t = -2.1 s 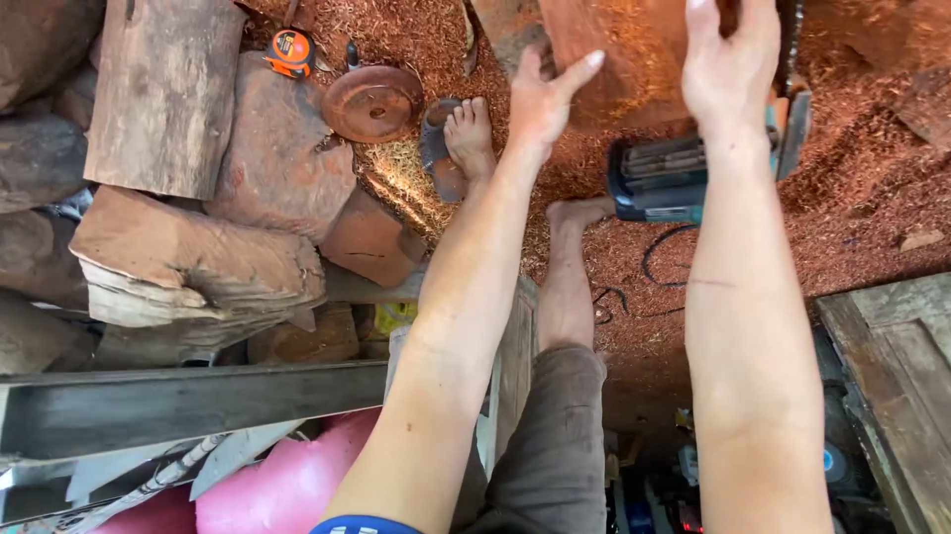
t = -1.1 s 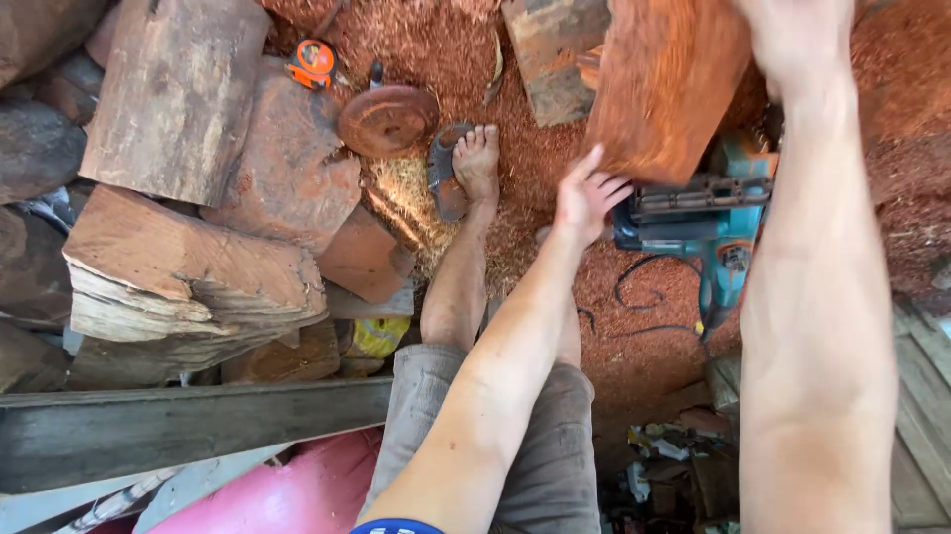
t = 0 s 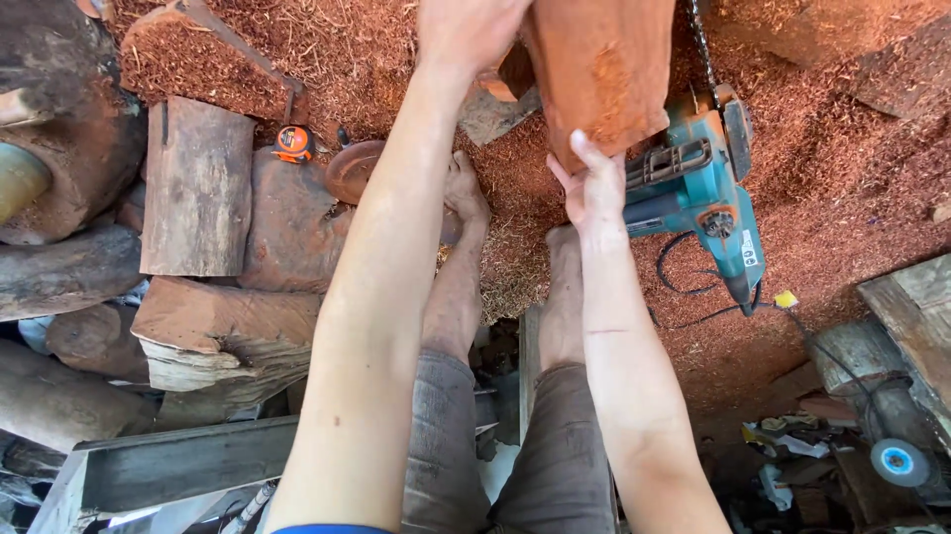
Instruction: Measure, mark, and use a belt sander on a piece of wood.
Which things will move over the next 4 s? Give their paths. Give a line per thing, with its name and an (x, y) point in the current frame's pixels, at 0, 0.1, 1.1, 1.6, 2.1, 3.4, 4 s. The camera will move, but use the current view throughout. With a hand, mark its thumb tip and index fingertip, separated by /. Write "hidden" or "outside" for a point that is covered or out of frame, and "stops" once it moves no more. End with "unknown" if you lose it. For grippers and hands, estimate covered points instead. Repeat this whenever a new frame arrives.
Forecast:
large reddish wood block: (602, 59) (607, 60) (576, 72) (577, 87) (561, 86) (483, 93) (569, 68)
orange and black tape measure: (293, 142) (293, 142) (293, 142) (293, 142) (293, 142) (275, 144) (414, 173)
left hand: outside (517, 16)/(486, 1) (477, 39)/(456, 22) unknown
right hand: (581, 138)/(613, 112) (588, 134)/(608, 114) (555, 137)/(660, 89) (634, 92)/(644, 84) (634, 93)/(624, 82) (506, 169)/(534, 94) (602, 104)/(655, 37)

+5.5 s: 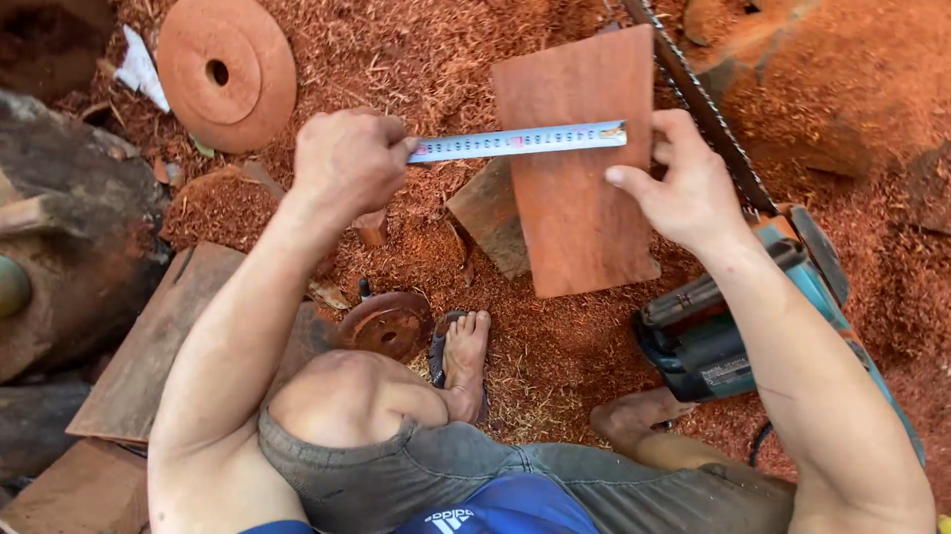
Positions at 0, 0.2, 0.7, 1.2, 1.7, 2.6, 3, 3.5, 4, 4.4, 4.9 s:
large reddish wood block: (580, 163) (586, 156) (582, 157) (574, 163) (570, 151) (557, 145) (556, 152) (649, 104) (583, 118) (559, 117) (576, 104)
orange and black tape measure: (379, 157) (398, 176) (402, 175) (395, 173) (416, 253) (415, 250) (402, 236) (315, 248) (308, 299) hidden hidden
black and white marker: (364, 289) (364, 289) (364, 289) (364, 289) (364, 289) (364, 289) (364, 289) (364, 289) (368, 247) (372, 204) (605, 117)
left hand: (414, 145)/(398, 154) (427, 158)/(410, 171) (435, 153)/(416, 169) (426, 158)/(410, 168) (446, 239)/(431, 246) (440, 237)/(424, 247) (418, 219)/(407, 225) (307, 208)/(275, 196) (385, 258)/(363, 264) (381, 203)/(372, 200) (550, 98)/(556, 89)
right hand: (613, 175)/(642, 124) (621, 174)/(647, 123) (620, 170)/(646, 120) (637, 171)/(642, 125) (644, 188)/(636, 112) (629, 213)/(616, 85) (636, 204)/(619, 89) (721, 165)/(707, 137) (649, 192)/(645, 125) (623, 189)/(640, 62) (618, 129)/(617, 101)

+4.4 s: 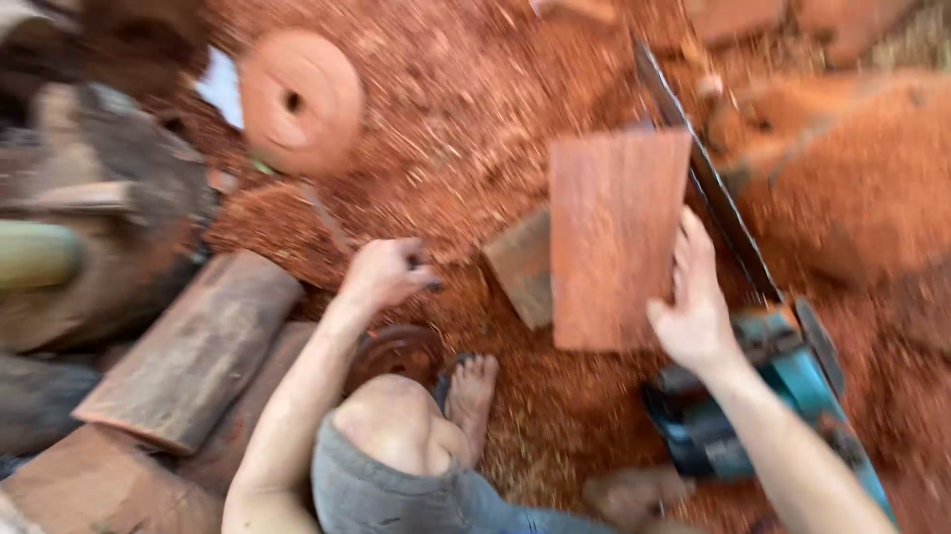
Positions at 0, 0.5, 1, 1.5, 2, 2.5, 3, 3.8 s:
large reddish wood block: (612, 237) (624, 230) (624, 230) (624, 230) (624, 230) (624, 230) (624, 230) (654, 235)
black and white marker: (421, 273) (644, 246) (686, 244) (696, 275) (721, 291) (717, 297) (686, 302) (627, 305)
black marker cap: hidden (593, 224) (628, 245) (613, 273) (523, 277) (520, 293) stops
left hand: (428, 274)/(418, 270) (600, 221)/(603, 215) (629, 262)/(623, 242) (599, 270)/(595, 256) (518, 285)/(517, 273) (467, 284)/(468, 266) (396, 287)/(374, 277) (729, 239)/(734, 215)
right hand: (650, 303)/(678, 211) (652, 255)/(651, 234) (683, 232)/(698, 195) (697, 253)/(695, 221) (712, 261)/(692, 262) (707, 263)/(694, 238) (684, 261)/(671, 244) (651, 322)/(670, 299)

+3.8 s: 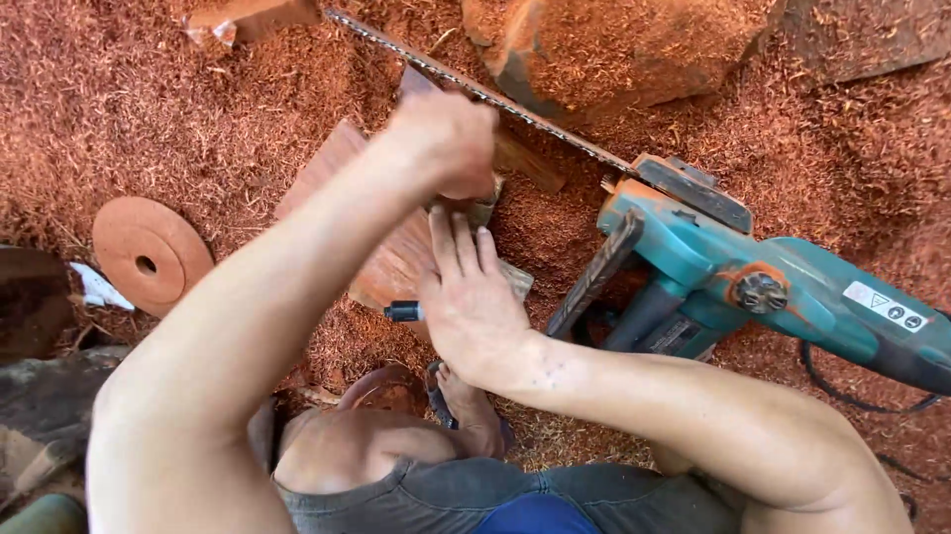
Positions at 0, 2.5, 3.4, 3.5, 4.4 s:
large reddish wood block: (389, 230) (327, 333) stops
orange and black tape measure: hidden (319, 438) (271, 382) (283, 387) (274, 428)
black and white marker: (413, 311) (473, 107) (319, 314) (338, 304) (419, 201)
left hand: (469, 169)/(466, 137) (333, 437)/(313, 428) (278, 407)/(239, 367) (307, 394)/(257, 350) (292, 390)/(303, 387)
right hand: (441, 312)/(445, 277) (486, 148)/(485, 166) (316, 339)/(303, 314) (335, 341)/(323, 307) (395, 235)/(396, 195)

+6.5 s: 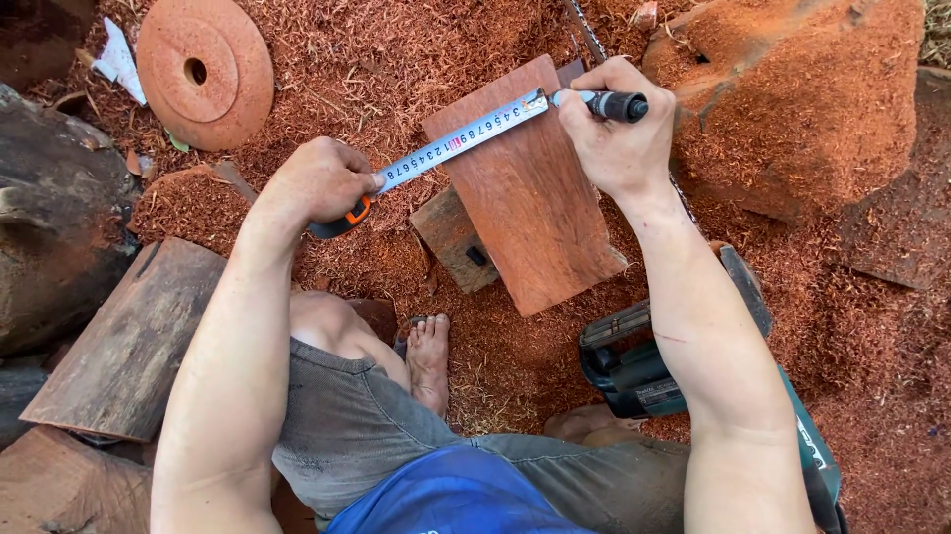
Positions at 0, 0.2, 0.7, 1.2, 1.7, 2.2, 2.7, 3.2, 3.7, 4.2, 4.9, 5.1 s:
orange and black tape measure: (342, 217) (334, 220) (372, 327) (383, 333) (383, 335) (386, 342) (377, 336) (375, 333) (377, 338) (391, 345) stops
black and white marker: (597, 104) (602, 108) (693, 262) (671, 275) (659, 262) (655, 262) (650, 266) (647, 275) (661, 284) (658, 280) stops
left hand: (381, 184)/(372, 184) (376, 188)/(368, 184) (421, 294)/(413, 293) (423, 307)/(420, 307) (415, 308)/(422, 305) (421, 316)/(424, 311) (419, 309)/(409, 312) (420, 306)/(413, 309) (422, 315)/(410, 320) (427, 320)/(419, 320) stops
right hand: (570, 89)/(579, 96) (577, 91)/(586, 97) (649, 244)/(672, 237) (635, 262)/(655, 259) (629, 251)/(648, 246) (625, 256)/(643, 245) (617, 252)/(633, 245) (616, 262)/(627, 258) (632, 269)/(644, 273) (622, 259)/(638, 266) stops

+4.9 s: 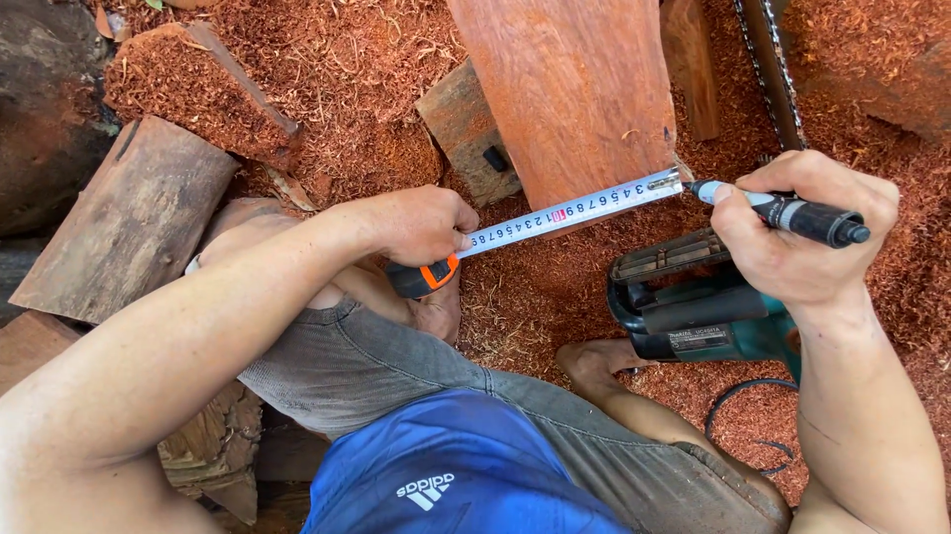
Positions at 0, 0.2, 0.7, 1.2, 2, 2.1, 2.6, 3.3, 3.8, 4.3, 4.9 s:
orange and black tape measure: (425, 274) (423, 274) (425, 268) (426, 264) (362, 136) (363, 135) (365, 119) (367, 129) (370, 125) (344, 91) (350, 77)
black and white marker: (779, 212) (773, 212) (770, 213) (769, 215) outside outside outside outside outside outside outside
left hand: (467, 248)/(464, 247) (465, 248)/(458, 247) (469, 244)/(456, 246) (471, 241)/(461, 245) (408, 94)/(413, 91) (407, 95)/(412, 93) (396, 77)/(415, 65) (396, 87)/(412, 76) (411, 85)/(417, 78) (381, 40)/(389, 30) (381, 26)/(393, 12)
right hand: (724, 185)/(751, 189) (721, 182)/(745, 190) (732, 188)/(754, 198) (731, 192)/(754, 204) outside outside outside outside outside outside outside

